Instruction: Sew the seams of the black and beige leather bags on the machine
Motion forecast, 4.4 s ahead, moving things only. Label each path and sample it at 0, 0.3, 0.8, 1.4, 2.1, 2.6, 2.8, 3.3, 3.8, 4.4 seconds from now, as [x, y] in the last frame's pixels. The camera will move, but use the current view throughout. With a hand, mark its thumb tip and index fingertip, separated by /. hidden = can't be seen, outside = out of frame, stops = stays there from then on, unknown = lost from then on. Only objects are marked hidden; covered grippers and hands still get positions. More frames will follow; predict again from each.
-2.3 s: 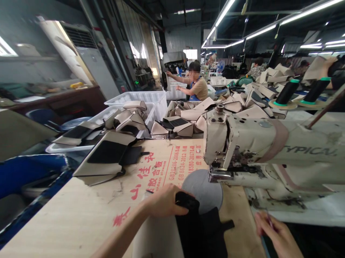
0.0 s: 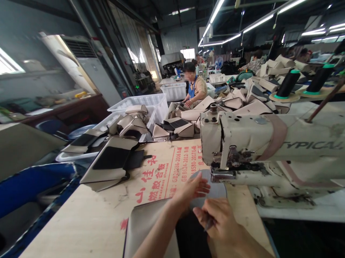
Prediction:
black and beige leather bag: [175, 233] [175, 233] [175, 233] [175, 233] [175, 233] [175, 233] [175, 233] [175, 233] [179, 235] outside
pink thread snips: [209, 223] [220, 223] [221, 215] [245, 220] [241, 230] [221, 189] [220, 185] [246, 211] [275, 179] [268, 182]
left hand: [202, 175]/[207, 184] [198, 176]/[200, 180] [202, 192]/[202, 197] [175, 192]/[174, 183] [199, 177]/[201, 181] [195, 171]/[194, 175] [196, 172]/[195, 173] [174, 168]/[174, 170] [176, 202]/[176, 196] outside
right hand: [196, 212]/[205, 220] [208, 212]/[216, 227] [212, 208]/[220, 225] [239, 221]/[238, 227] [239, 222]/[238, 234] [210, 183]/[217, 166] [210, 178]/[211, 167] [235, 209]/[230, 196] [278, 184]/[276, 177] [275, 240]/[270, 224]

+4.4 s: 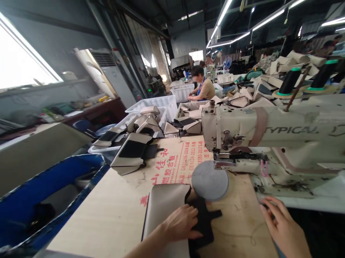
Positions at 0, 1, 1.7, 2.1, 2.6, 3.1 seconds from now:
black and beige leather bag: [181, 214] [183, 240] [209, 204] [209, 189] [217, 190] [211, 197]
left hand: [201, 242]/[193, 231] [195, 249]/[197, 235] [202, 181]/[208, 176] [206, 178]/[212, 175] [216, 175]/[212, 185] [218, 175]/[210, 184]
right hand: [263, 212]/[262, 201] [216, 226]/[212, 202] [224, 180]/[215, 171] [220, 180]/[214, 174] [226, 186]/[221, 187] [222, 181]/[217, 179]

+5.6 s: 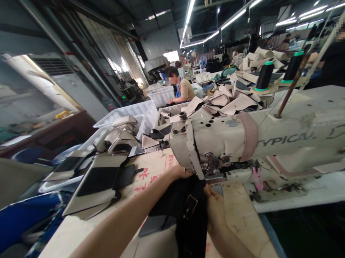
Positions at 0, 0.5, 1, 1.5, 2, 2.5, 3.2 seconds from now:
black and beige leather bag: [182, 211] [179, 210] [164, 222] [165, 223] [163, 219] stops
right hand: [204, 184]/[198, 187] [205, 183]/[198, 185] [209, 186]/[202, 193] [206, 186]/[201, 186] stops

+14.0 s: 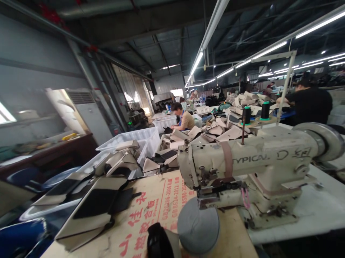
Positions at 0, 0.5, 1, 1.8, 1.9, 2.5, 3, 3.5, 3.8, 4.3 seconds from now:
black and beige leather bag: hidden hidden [203, 254] [207, 252] outside outside outside outside outside outside

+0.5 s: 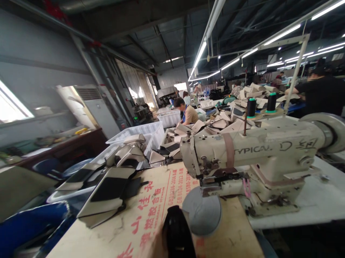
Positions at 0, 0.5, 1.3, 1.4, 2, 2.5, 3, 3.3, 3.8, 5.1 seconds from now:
black and beige leather bag: hidden [203, 234] [207, 232] [207, 238] [196, 245] [199, 242] [199, 241] [197, 247] [200, 249] [175, 209]

